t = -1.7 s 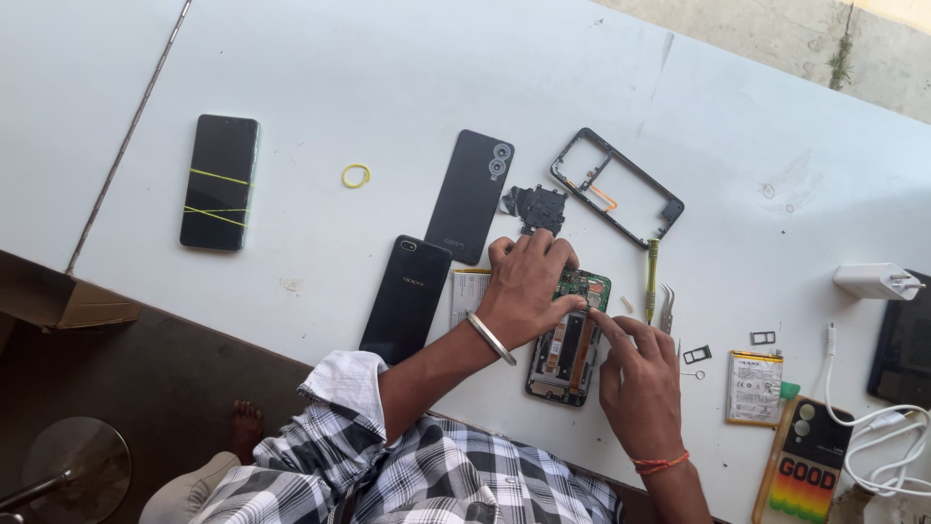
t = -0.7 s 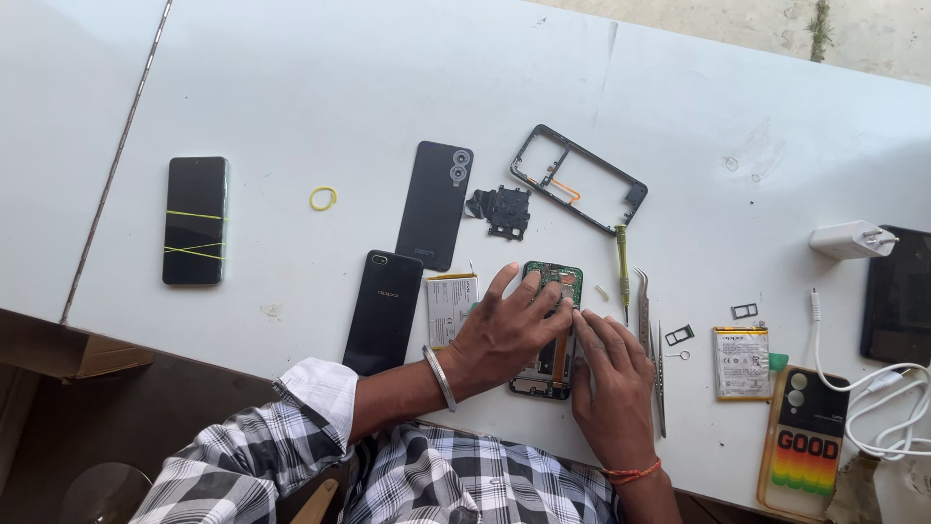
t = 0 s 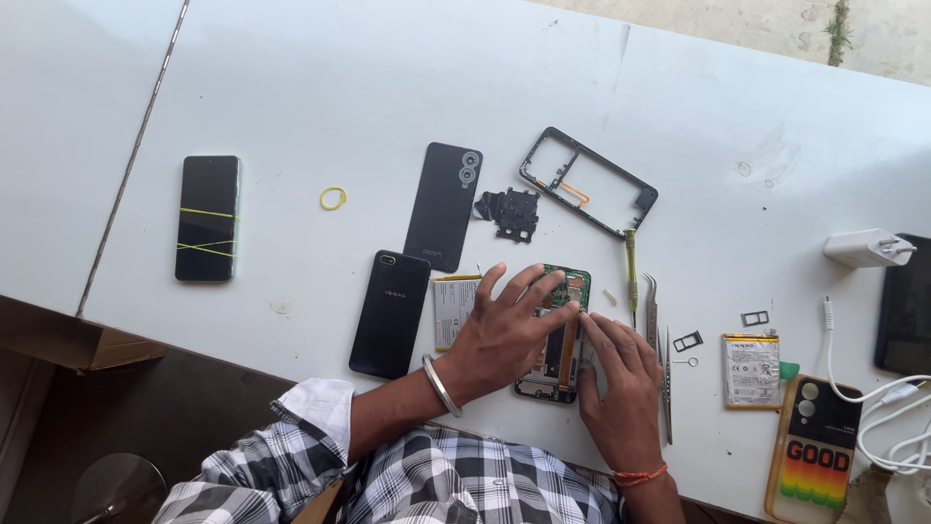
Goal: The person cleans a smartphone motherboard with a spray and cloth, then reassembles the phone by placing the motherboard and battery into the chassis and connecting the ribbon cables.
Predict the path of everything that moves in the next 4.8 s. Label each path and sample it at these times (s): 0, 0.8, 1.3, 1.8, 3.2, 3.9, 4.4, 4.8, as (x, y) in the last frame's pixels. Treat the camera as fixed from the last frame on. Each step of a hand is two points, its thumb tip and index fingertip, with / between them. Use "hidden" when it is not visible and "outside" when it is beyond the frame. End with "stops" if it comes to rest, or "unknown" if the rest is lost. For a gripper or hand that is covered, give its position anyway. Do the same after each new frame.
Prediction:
open phone chassis with green motherboard: (553, 333) (555, 336) (560, 339) (564, 340) (560, 335) (570, 341) (592, 356) (595, 361)
yellow-green screwdriver: (631, 277) (631, 277) (631, 277) (616, 266) (593, 270) stops
curved metal tweezers: (652, 319) (652, 319) (652, 319) (650, 280) (638, 301) stops
left hand: (542, 332)/(572, 305) (564, 304)/(566, 267) (569, 306)/(573, 261) (571, 307)/(573, 265) (570, 313)/(571, 258) (572, 346)/(583, 281) (588, 375)/(604, 312) (595, 384)/(610, 306)
right hand: (586, 373)/(586, 318) (585, 325)/(592, 314) (587, 318)/(597, 310) (592, 312)/(609, 308) (592, 321)/(606, 293) (605, 353)/(624, 326) (626, 370)/(658, 359) (630, 366)/(658, 348)

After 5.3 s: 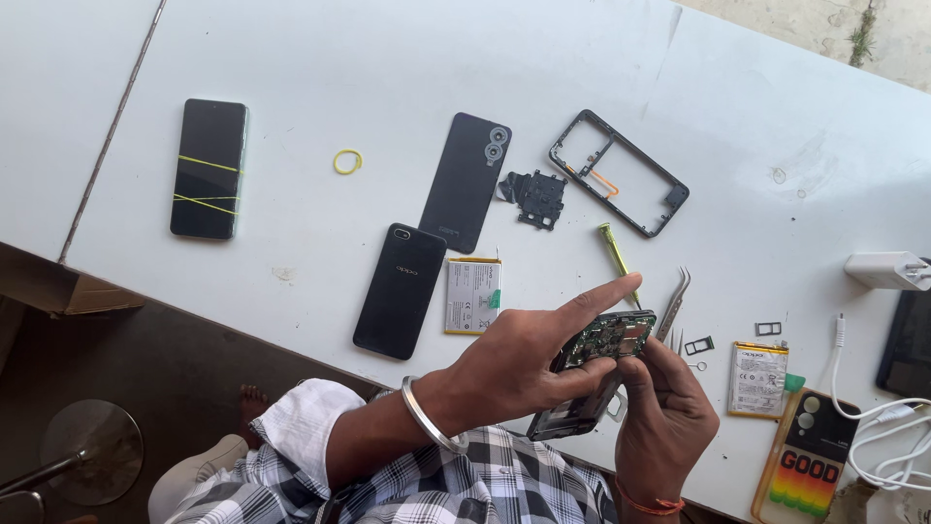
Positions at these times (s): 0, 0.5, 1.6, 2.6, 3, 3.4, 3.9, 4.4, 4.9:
open phone chassis with green motherboard: (591, 371) (590, 370) (578, 358) (581, 370) (632, 361) (624, 364) (583, 368) (567, 374) (563, 364)
left hand: (613, 375)/(630, 272) (612, 377)/(641, 287) (589, 348)/(614, 281) (603, 358)/(626, 270) (609, 373)/(662, 313) (613, 393)/(655, 313) (594, 374)/(623, 309) (581, 366)/(609, 288) (577, 348)/(583, 269)
right hand: (629, 358)/(643, 335) (627, 365)/(631, 342) (613, 356)/(612, 326) (615, 361)/(628, 351) (628, 371)/(645, 367) (621, 376)/(645, 375) (614, 371)/(639, 344) (600, 366)/(597, 351) (598, 361)/(596, 336)

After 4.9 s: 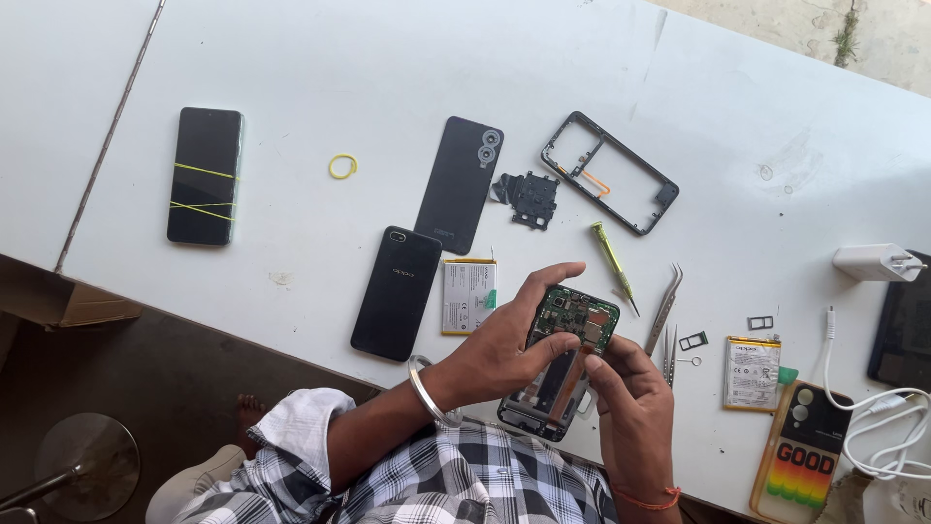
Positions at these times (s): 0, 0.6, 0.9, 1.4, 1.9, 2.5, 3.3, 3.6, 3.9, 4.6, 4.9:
open phone chassis with green motherboard: (560, 362) (566, 343) (569, 343) (558, 345) (549, 341) (547, 321) (550, 308) (544, 324) (542, 327) (548, 319) (548, 319)
white phone battery with green pull tab: (467, 297) (467, 297) (467, 297) (467, 297) (467, 297) (467, 297) (467, 297) (467, 297) (467, 297) (461, 303) (452, 311)
yellow-green screwdriver: (615, 268) (615, 268) (615, 268) (615, 268) (615, 268) (615, 268) (615, 268) (615, 268) (615, 268) (615, 268) (646, 278)
curved metal tweezers: (663, 310) (663, 310) (663, 310) (663, 310) (663, 310) (663, 310) (663, 310) (663, 310) (663, 310) (663, 310) (699, 295)
left hand: (573, 345)/(577, 267) (559, 325)/(572, 280) (557, 318)/(573, 286) (553, 314)/(562, 266) (549, 303)/(554, 267) (533, 309)/(549, 277) (538, 306)/(552, 283) (538, 295)/(550, 292) (540, 297)/(551, 285) (491, 349)/(482, 258) (477, 346)/(472, 266)
right hand: (594, 359)/(592, 335) (600, 336)/(601, 320) (598, 337)/(602, 323) (590, 333)/(591, 320) (580, 322)/(589, 307) (578, 318)/(576, 276) (563, 307)/(564, 278) (567, 307)/(567, 286) (567, 305)/(567, 289) (620, 302)/(621, 279) (643, 307)/(642, 286)

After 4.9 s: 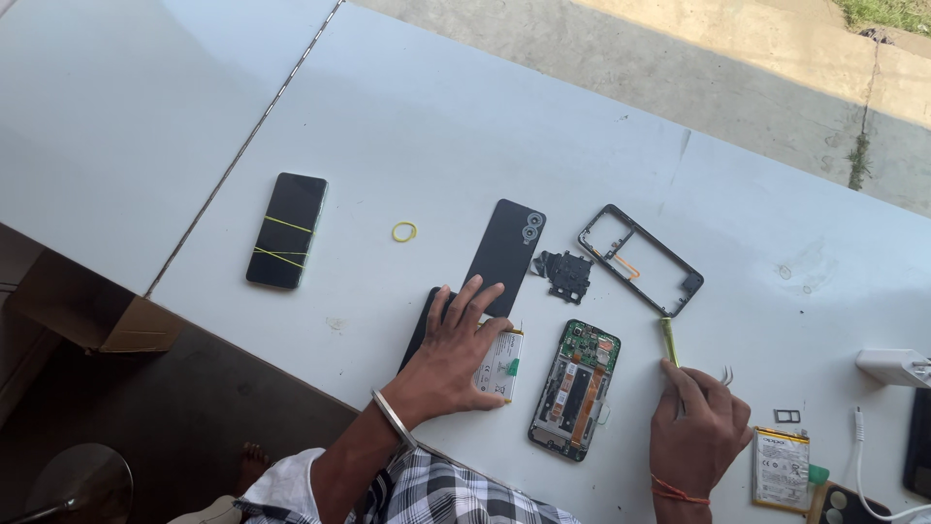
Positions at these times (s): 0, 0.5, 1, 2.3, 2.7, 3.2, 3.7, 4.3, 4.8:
white phone battery with green pull tab: (498, 364) (502, 369) (568, 406) (579, 398) (582, 403) (585, 403) (579, 399) (568, 385) (580, 393)
curved metal tweezers: (724, 377) (707, 402) stops
left hand: (503, 409)/(505, 330) (500, 382)/(504, 339) (572, 395)/(573, 348) (555, 448)/(563, 358) (565, 458)/(578, 361) (574, 451)/(596, 355) (577, 396)/(575, 373) (578, 375)/(577, 351) (599, 380)/(600, 357)
right hand: (667, 388)/(667, 367) (632, 423)/(640, 408) (580, 435)/(596, 412) (581, 416)/(607, 401) (608, 408)/(608, 399) (608, 409)/(608, 401) (623, 407)/(618, 396) (599, 398)/(613, 382) (630, 389)/(623, 382)

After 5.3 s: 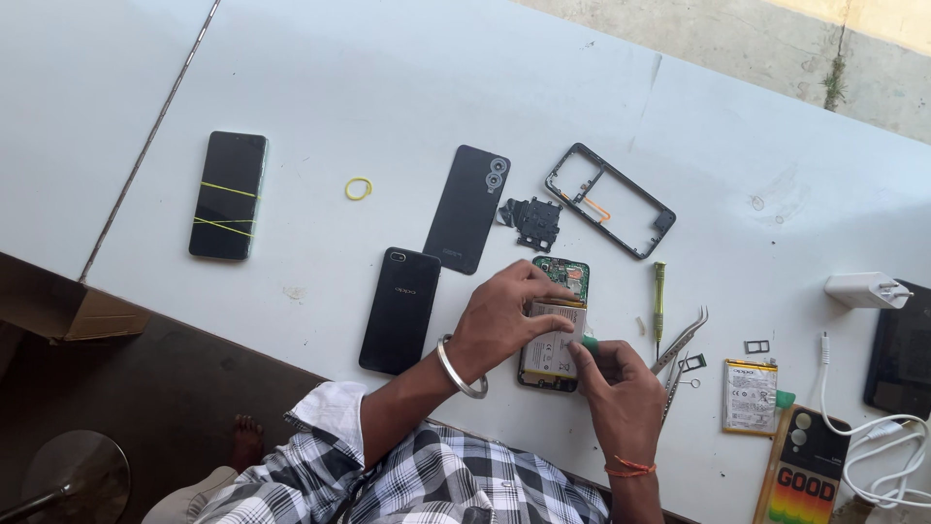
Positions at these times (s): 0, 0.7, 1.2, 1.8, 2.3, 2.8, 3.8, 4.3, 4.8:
left hand: (572, 336)/(569, 293) (537, 361)/(538, 310) (538, 363)/(542, 305) (547, 362)/(564, 294) (544, 362)/(552, 300) (550, 364)/(558, 307) (549, 364)/(565, 296) (550, 370)/(564, 298) (549, 369)/(550, 295)
right hand: (577, 349)/(585, 351) (578, 332)/(598, 315) (562, 330)/(576, 297) (574, 334)/(587, 298) (574, 325)/(576, 296) (579, 309)/(577, 295) (593, 321)/(577, 301) (598, 323)/(604, 307) (599, 342)/(602, 332)

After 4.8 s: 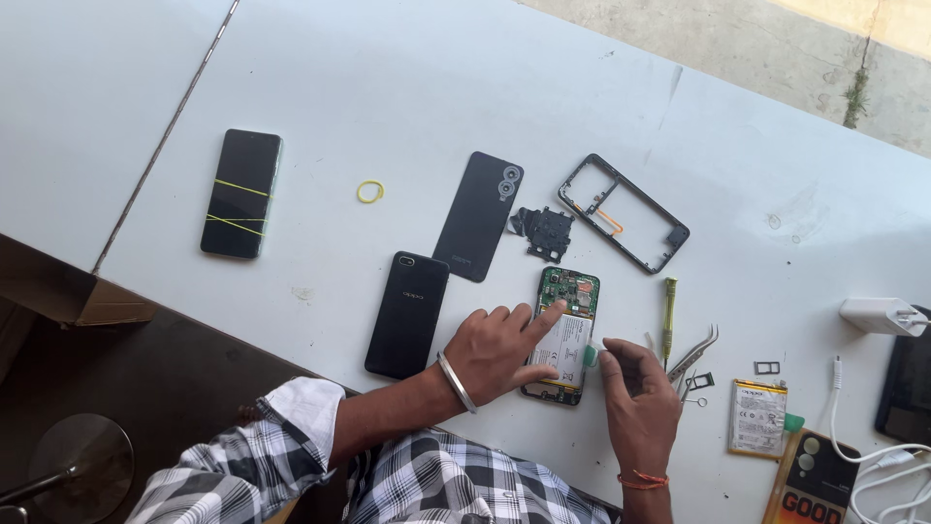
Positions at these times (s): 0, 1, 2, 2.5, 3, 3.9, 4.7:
left hand: (554, 378)/(557, 305) (550, 380)/(563, 350) (535, 411)/(549, 368) (541, 407)/(552, 369) (553, 317)/(554, 293) (551, 278)/(556, 263) (544, 353)/(548, 304)
right hand: (605, 354)/(609, 343) (602, 371)/(603, 343) (582, 346)/(582, 326) (611, 325)/(603, 274) (586, 346)/(591, 319) (557, 360)/(572, 330) (620, 275)/(679, 216)

